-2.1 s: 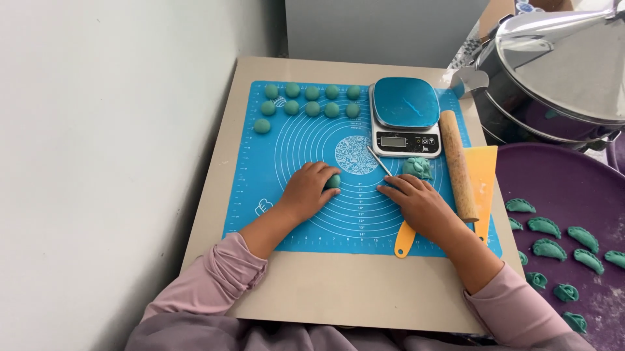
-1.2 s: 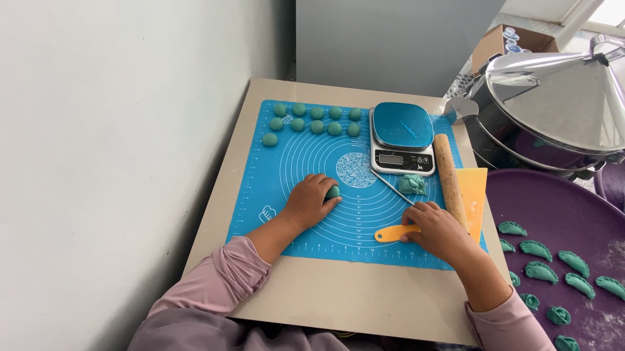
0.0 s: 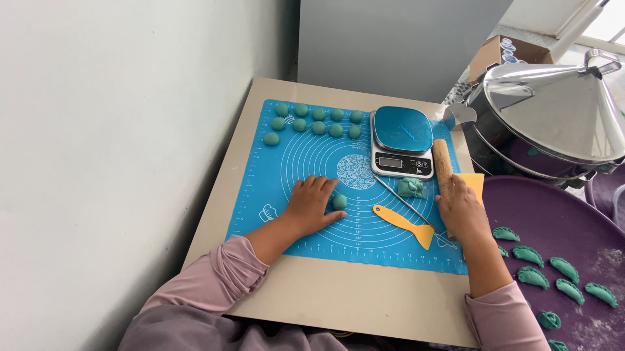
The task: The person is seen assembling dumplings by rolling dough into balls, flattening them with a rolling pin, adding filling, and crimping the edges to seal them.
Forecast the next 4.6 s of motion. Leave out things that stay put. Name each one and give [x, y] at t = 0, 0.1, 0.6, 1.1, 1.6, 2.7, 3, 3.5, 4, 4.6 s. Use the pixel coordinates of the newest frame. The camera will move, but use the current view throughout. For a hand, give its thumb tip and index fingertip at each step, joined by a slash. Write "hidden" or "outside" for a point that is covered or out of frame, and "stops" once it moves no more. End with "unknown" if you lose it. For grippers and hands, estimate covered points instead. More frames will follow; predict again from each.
wooden rolling pin: [446, 184] [447, 186] [460, 171] [459, 153] [378, 207] [338, 195] [336, 196] [334, 199] [331, 208] [340, 194]
left hand: [345, 212]/[337, 183] [345, 215]/[331, 176] [357, 259]/[343, 205] [355, 240]/[359, 229] [337, 209]/[337, 192] [321, 184]/[320, 160] [325, 186]/[319, 164] [324, 195]/[316, 170] [328, 215]/[312, 187] [329, 172]/[316, 147]
right hand: [438, 197]/[453, 177] [441, 198]/[455, 175] [454, 187]/[480, 160] [447, 184]/[483, 158] [381, 225]/[380, 206] [346, 211]/[341, 188] [341, 204]/[338, 188] [339, 200]/[346, 183] [338, 206]/[343, 187] [345, 174]/[357, 151]

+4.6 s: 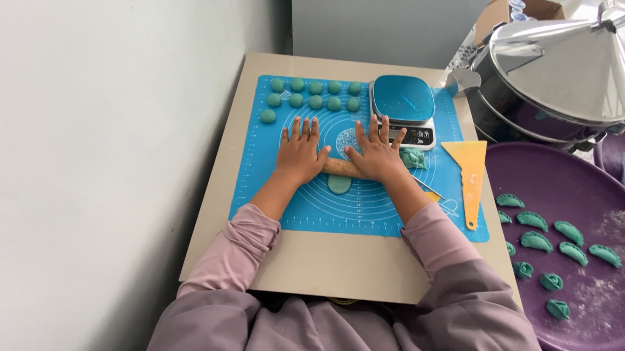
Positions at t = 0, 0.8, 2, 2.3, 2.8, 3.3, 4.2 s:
wooden rolling pin: [341, 168] [341, 175] [337, 173] [341, 170] [338, 183] [372, 156] [369, 157]
left hand: [329, 146]/[315, 122] [334, 168]/[317, 142] [331, 166]/[313, 138] [338, 151]/[318, 126] [337, 159]/[334, 140] [337, 162]/[339, 142] [346, 169]/[346, 168]
right hand: [346, 148]/[357, 123] [343, 157]/[352, 137] [337, 156]/[341, 142] [339, 147]/[345, 130] [336, 190]/[340, 172] [378, 152]/[367, 155] [373, 154]/[364, 155]

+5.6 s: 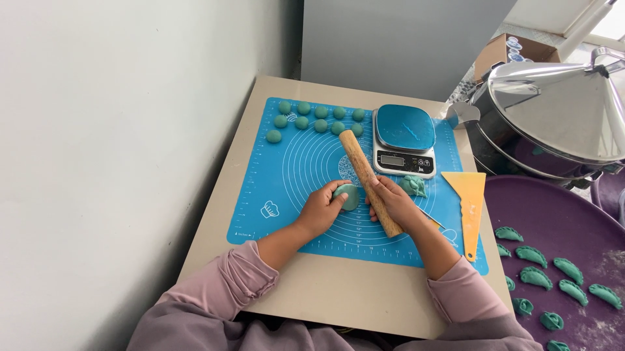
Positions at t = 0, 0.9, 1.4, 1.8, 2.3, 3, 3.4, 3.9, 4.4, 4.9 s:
wooden rolling pin: [370, 182] [370, 183] [369, 183] [369, 182] [369, 183] [369, 183] [369, 182] [368, 182] [346, 195] [346, 199]
left hand: [343, 194]/[349, 182] [343, 209]/[357, 181] [339, 208]/[336, 186] [339, 208]/[334, 189] [334, 196]/[336, 192] [333, 193]/[341, 177] [334, 194]/[337, 175] [328, 181]/[332, 161] [322, 169]/[322, 151] [320, 175]/[317, 158]
right hand: [374, 180]/[365, 181] [373, 180]/[364, 181] [372, 179]/[364, 181] [372, 179]/[363, 181] [373, 179]/[363, 181] [372, 180]/[364, 181] [372, 180]/[364, 181] [369, 182]/[364, 180] [353, 209]/[348, 185] [359, 184]/[363, 173]

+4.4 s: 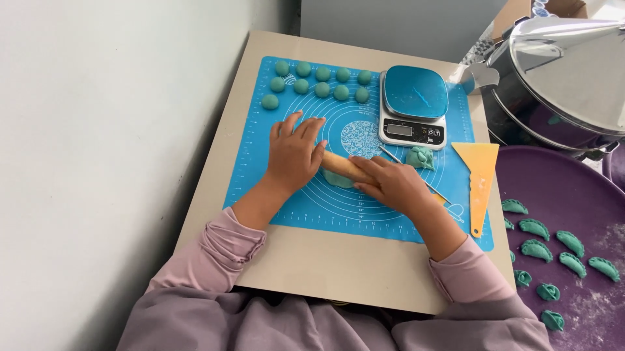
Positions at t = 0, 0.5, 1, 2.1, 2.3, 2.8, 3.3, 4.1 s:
wooden rolling pin: [350, 170] [349, 173] [340, 183] [345, 171] [342, 177] [339, 175] [346, 166] [335, 180]
left hand: [324, 141]/[324, 120] [322, 147]/[319, 127] [314, 171]/[312, 147] [326, 143]/[318, 121] [317, 158]/[315, 132] [321, 156]/[311, 135] [322, 135]/[315, 108] [315, 168]/[306, 142]
right hand: [357, 184]/[352, 158] [364, 157]/[368, 145] [351, 178]/[358, 160] [360, 154]/[373, 132] [354, 166]/[365, 146] [354, 166]/[362, 146] [360, 144]/[376, 120] [349, 174]/[359, 150]

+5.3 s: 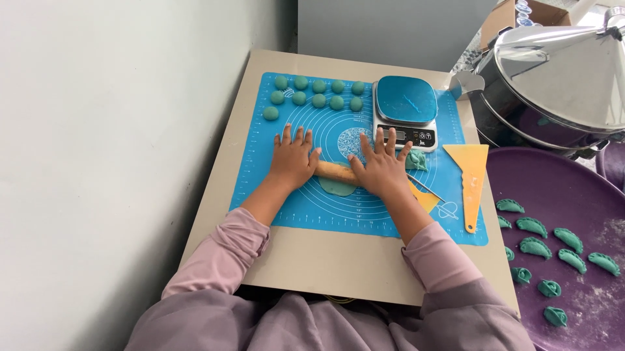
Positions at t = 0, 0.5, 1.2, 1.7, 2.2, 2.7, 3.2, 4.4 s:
green dough piece (ball / wrapper): [338, 185] [338, 185] [338, 185] [338, 185] [338, 185] [338, 185] [338, 185] [349, 179]
wooden rolling pin: [339, 173] [333, 183] [341, 170] [333, 185] [343, 164] [344, 170] [451, 126] [450, 140]
left hand: [318, 149]/[309, 134] [314, 175]/[304, 151] [321, 143]/[310, 123] [319, 183]/[305, 154] [333, 137]/[313, 111] [328, 147]/[317, 123] [337, 157]/[340, 141] [346, 171]/[347, 171]
right hand: [351, 157]/[362, 135] [344, 176]/[352, 155] [352, 148]/[369, 122] [342, 184]/[353, 158] [351, 137]/[371, 109] [353, 182]/[351, 160] [439, 152]/[461, 125] [438, 154]/[459, 137]

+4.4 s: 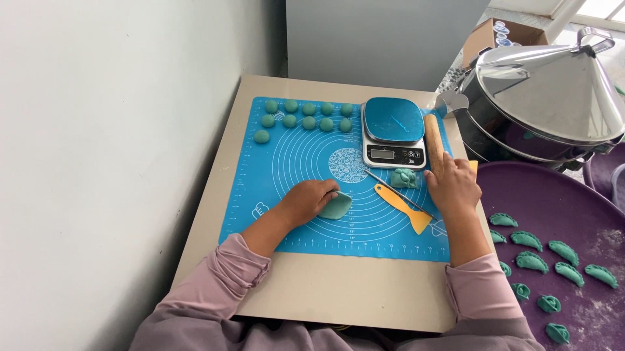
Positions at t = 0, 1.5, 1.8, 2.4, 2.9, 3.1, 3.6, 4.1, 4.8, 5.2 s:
green dough piece (ball / wrapper): [335, 205] [336, 203] [337, 199] [337, 203] [334, 190] [334, 187] [328, 197] stops
lump of green dough scraps: [404, 178] [404, 178] [404, 178] [404, 178] [404, 178] [404, 178] [404, 178] [402, 178] [410, 162] [337, 204]
left hand: [336, 193]/[338, 193] [330, 196]/[336, 191] [334, 193]/[342, 188] [333, 198]/[338, 195] [322, 187]/[331, 181] [324, 188]/[330, 176] [308, 181]/[323, 172] [316, 188]/[327, 180] [318, 188]/[328, 181] [351, 207]/[352, 191]
right hand: [427, 172]/[446, 155] [351, 196]/[348, 181] [349, 197]/[349, 173] [346, 196]/[344, 186] [351, 197]/[348, 174] [354, 195]/[353, 172] [391, 181]/[395, 161] [401, 187]/[407, 167] [411, 170]/[419, 163] [344, 208]/[341, 196]

